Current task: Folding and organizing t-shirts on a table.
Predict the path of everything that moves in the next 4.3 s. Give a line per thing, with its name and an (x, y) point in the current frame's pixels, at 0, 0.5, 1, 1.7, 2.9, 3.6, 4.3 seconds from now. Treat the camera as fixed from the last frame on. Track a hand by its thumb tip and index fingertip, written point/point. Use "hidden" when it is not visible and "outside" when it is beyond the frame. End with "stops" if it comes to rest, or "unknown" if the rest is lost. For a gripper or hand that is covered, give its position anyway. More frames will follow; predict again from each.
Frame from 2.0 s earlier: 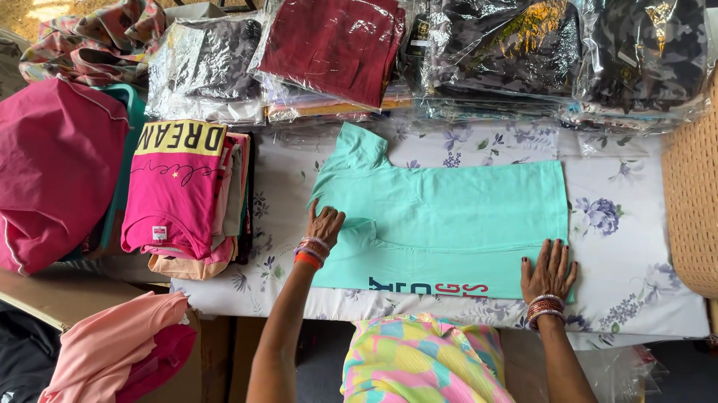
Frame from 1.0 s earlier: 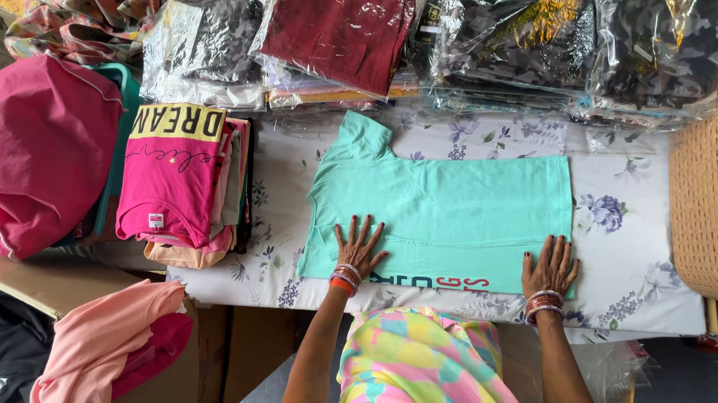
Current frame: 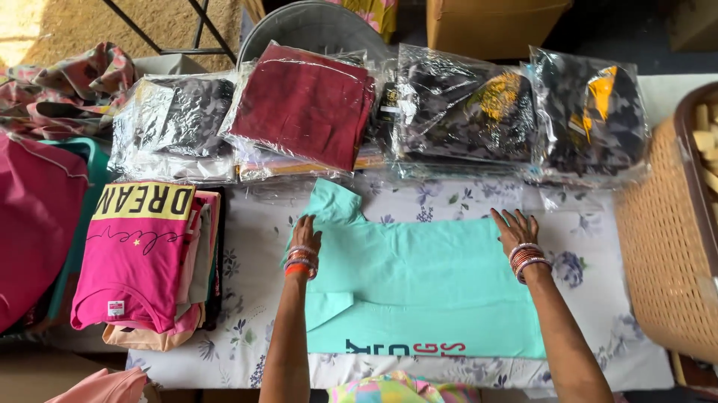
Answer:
mint green printed t-shirt: (417, 282) (408, 283) (413, 294) (422, 309) (409, 302) (407, 298) (394, 300)
left hand: (318, 233)/(313, 215) (330, 213)/(303, 196) (311, 255)/(305, 250) (288, 313)/(298, 302) (283, 255)/(276, 244) (307, 251)/(293, 230) (322, 274)/(309, 251)
right hand: (504, 235)/(494, 209) (494, 237)/(493, 227) (521, 268)/(515, 261) (524, 307)/(519, 299) (433, 290)/(451, 267) (517, 259)/(536, 241) (479, 267)/(505, 247)

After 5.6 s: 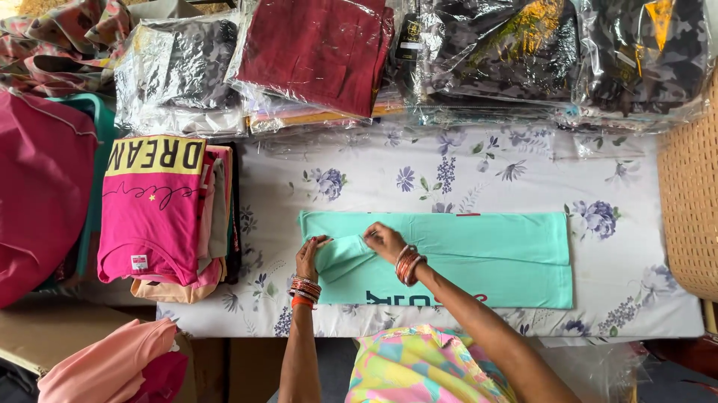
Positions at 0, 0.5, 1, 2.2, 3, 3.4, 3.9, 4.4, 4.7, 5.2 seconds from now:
mint green printed t-shirt: (438, 257) (440, 256) (436, 255) (422, 251) (418, 250) (403, 246) (382, 258) (407, 261) (443, 263) (445, 254)
left hand: (314, 238)/(324, 236) (322, 244)/(312, 224) (329, 217)/(318, 202) (360, 234)/(344, 211) (408, 254)/(397, 228) (435, 250)/(439, 240) (428, 235)/(428, 234) (534, 245)/(534, 238) (570, 258)/(565, 251) (445, 233)/(445, 230)
right hand: (367, 242)/(365, 238) (365, 241)/(371, 228) (370, 236)/(375, 224) (540, 255)/(566, 234) (554, 241)/(578, 243) (523, 233)/(548, 224) (421, 306)/(418, 296) (426, 286)/(420, 269) (478, 257)/(500, 231) (462, 275)/(465, 259)

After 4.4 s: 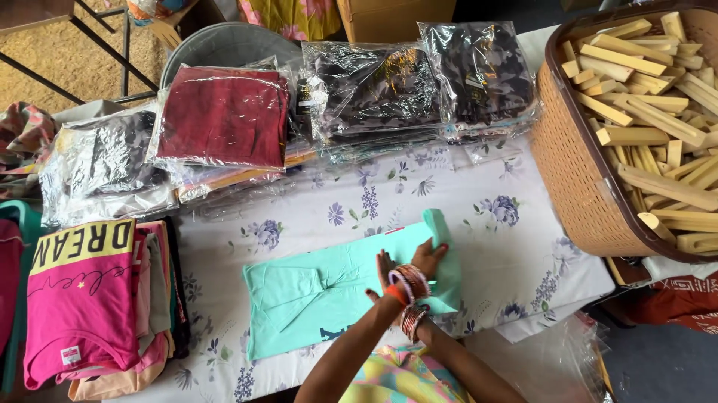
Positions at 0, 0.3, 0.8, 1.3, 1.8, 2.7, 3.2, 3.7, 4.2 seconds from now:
mint green printed t-shirt: (350, 289) (377, 278) (380, 272) (371, 275) (370, 273) (357, 282) (363, 276) (356, 278) (358, 271)
left hand: (448, 246)/(448, 241) (474, 248)/(472, 245) (375, 253)/(377, 251) (325, 272)/(316, 260) (326, 299)/(309, 268) (309, 251)/(307, 248) (350, 256)/(338, 235) (312, 252)/(301, 233) (332, 296)/(315, 274)
right hand: (376, 312)/(367, 295) (404, 266)/(416, 239) (399, 288)/(399, 273) (400, 303)/(400, 295) (424, 331)/(410, 320) (385, 265)/(393, 234) (360, 274)/(369, 242) (396, 242)/(406, 216) (392, 289)/(396, 259)

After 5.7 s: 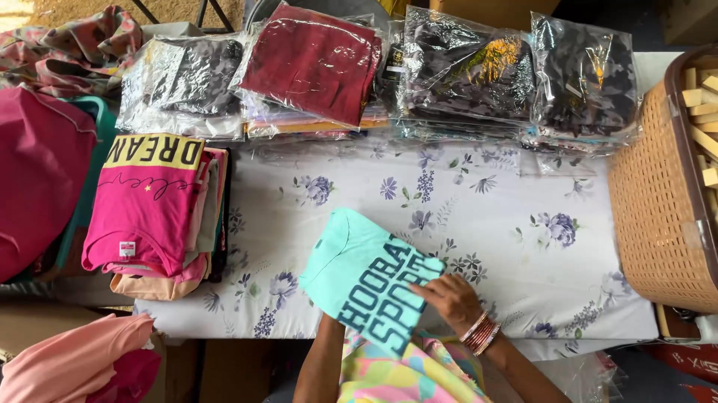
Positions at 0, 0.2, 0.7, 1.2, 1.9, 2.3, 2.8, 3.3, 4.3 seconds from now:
mint green printed t-shirt: (368, 280) (382, 270) (413, 245) (411, 250) (413, 255) (412, 250) (406, 259) (413, 256) (411, 256)
left hand: (339, 262)/(364, 264) (333, 254)/(360, 252) (320, 248)/(349, 241) (352, 279)/(348, 265) (409, 278)/(402, 250) (401, 279)/(395, 249) (404, 244)/(394, 215) (387, 225)/(373, 201) (414, 248)/(408, 223)
right hand: (424, 296)/(409, 288) (456, 278)/(439, 271) (489, 269)/(477, 240) (461, 287)/(477, 268) (416, 273)/(421, 245) (457, 251)/(475, 228) (423, 245)/(425, 220) (462, 213)/(475, 195) (426, 243)/(433, 218)

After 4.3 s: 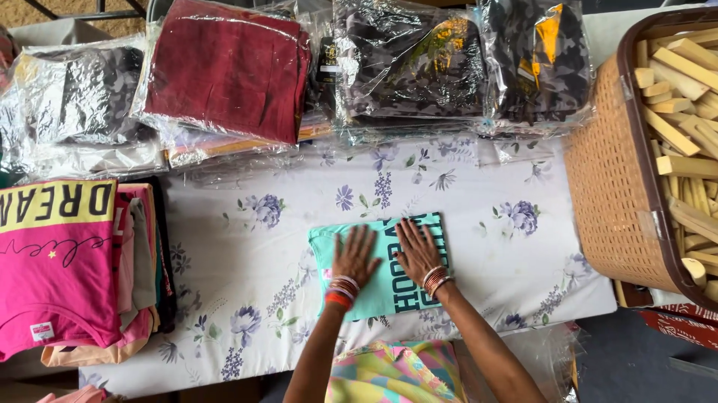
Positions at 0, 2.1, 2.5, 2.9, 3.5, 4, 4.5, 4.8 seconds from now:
mint green printed t-shirt: (379, 266) (361, 293) (287, 322) (181, 324) (3, 308) outside outside outside
peach pink t-shirt: (79, 396) (79, 396) (79, 396) (79, 396) (79, 396) (79, 396) (79, 396) outside
left hand: (382, 257)/(373, 229) (388, 299)/(386, 275) (260, 294)/(277, 269) (187, 328)/(200, 310) (91, 331)/(79, 312) (125, 318)/(123, 310) (105, 377)/(91, 372) (82, 399)/(50, 393)
right hand: (394, 251)/(398, 223) (401, 272)/(402, 250) (357, 277)/(354, 249) (253, 245)/(248, 214) (64, 196)/(32, 178) (73, 291)/(47, 265) (204, 283)/(188, 260) (295, 279)/(279, 263)

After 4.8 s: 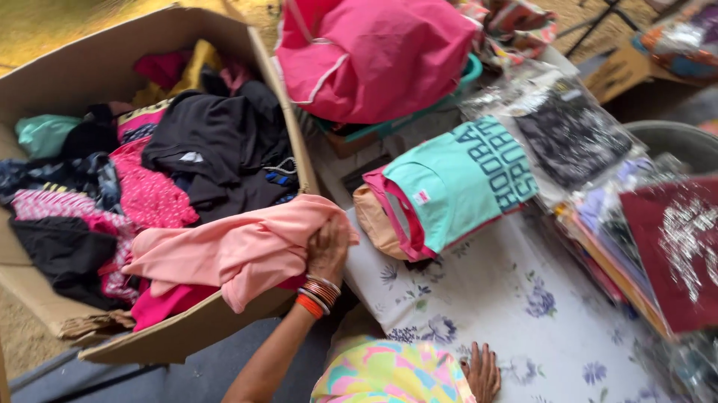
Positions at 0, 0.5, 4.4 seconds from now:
peach pink t-shirt: (245, 249) (291, 275) outside
left hand: (340, 247)/(345, 225) (395, 261)/(398, 262) unknown
right hand: (462, 359)/(474, 341) (455, 368)/(464, 348) outside

